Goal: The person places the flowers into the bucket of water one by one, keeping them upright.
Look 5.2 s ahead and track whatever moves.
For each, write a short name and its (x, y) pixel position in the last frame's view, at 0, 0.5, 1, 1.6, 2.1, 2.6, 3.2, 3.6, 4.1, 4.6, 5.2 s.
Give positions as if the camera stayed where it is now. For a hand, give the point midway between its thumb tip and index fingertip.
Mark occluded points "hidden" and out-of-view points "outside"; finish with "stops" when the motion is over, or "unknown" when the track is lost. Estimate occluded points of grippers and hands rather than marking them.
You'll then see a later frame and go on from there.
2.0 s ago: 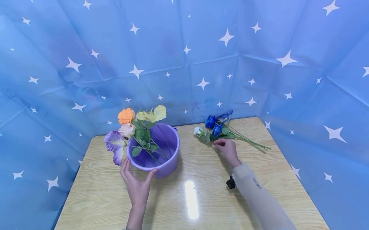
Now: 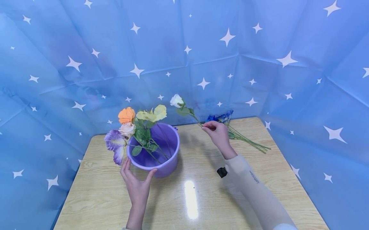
white rose: (178, 102) (156, 92) (126, 84) (97, 89) (105, 110) (119, 113) (122, 114) (123, 114) (132, 118) stops
right hand: (207, 127) (189, 118) (167, 112) (145, 117) (148, 131) (153, 136) (154, 138) (153, 138) (153, 138) (152, 138) (165, 131)

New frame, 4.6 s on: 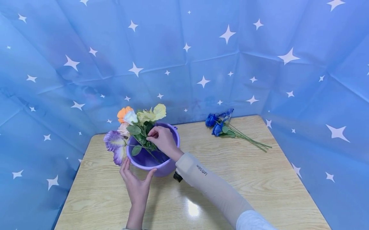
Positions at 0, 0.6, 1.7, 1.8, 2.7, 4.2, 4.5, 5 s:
blue rose: (212, 119) (212, 119) (212, 119) (212, 119) (212, 119) (210, 111) (208, 107) (202, 106)
right hand: (152, 137) (164, 131) (228, 119) (231, 119) (237, 131) (237, 123) (235, 120) (229, 120)

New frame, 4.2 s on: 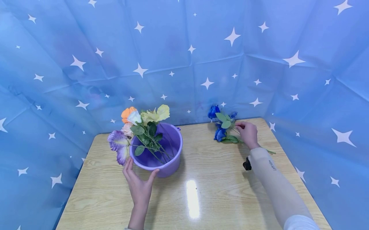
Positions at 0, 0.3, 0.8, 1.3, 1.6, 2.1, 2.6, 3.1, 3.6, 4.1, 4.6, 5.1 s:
blue rose: (214, 112) (212, 109) (206, 107) (199, 106) (193, 105) (182, 102) (167, 97) (143, 91) (111, 84) (102, 86) (114, 101) (119, 110)
right hand: (240, 126) (238, 122) (233, 122) (226, 121) (221, 120) (211, 118) (198, 114) (178, 110) (155, 106) (146, 110) (152, 120) (154, 128)

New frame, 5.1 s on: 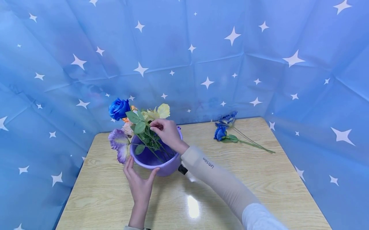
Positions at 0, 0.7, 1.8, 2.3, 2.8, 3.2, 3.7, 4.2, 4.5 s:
blue rose: (120, 109) (120, 120) (122, 124) (123, 135) stops
right hand: (154, 127) (153, 134) (154, 138) (154, 137) (154, 136) (154, 135) (158, 132) (176, 128) (194, 125)

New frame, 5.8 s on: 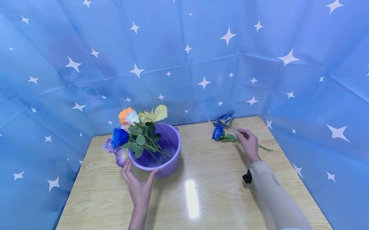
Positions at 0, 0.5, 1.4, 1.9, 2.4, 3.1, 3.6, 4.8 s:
blue rose: (219, 133) (219, 133) (218, 135) (216, 134) (212, 131) (206, 124) (202, 121) (177, 107)
right hand: (241, 132) (243, 140) (244, 145) (242, 145) (239, 142) (233, 137) (227, 134) (205, 121)

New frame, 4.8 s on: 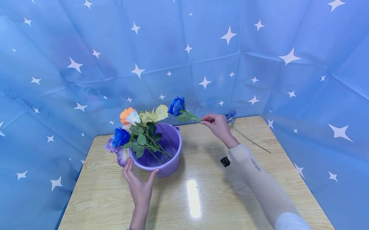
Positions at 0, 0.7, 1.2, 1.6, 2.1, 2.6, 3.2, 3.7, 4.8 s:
blue rose: (178, 107) (158, 98) (139, 101) (120, 103) (105, 110) (125, 112) (129, 116) (131, 116) (139, 132)
right hand: (206, 121) (188, 114) (173, 116) (158, 118) (145, 125) (155, 131) (157, 135) (157, 136) (166, 129)

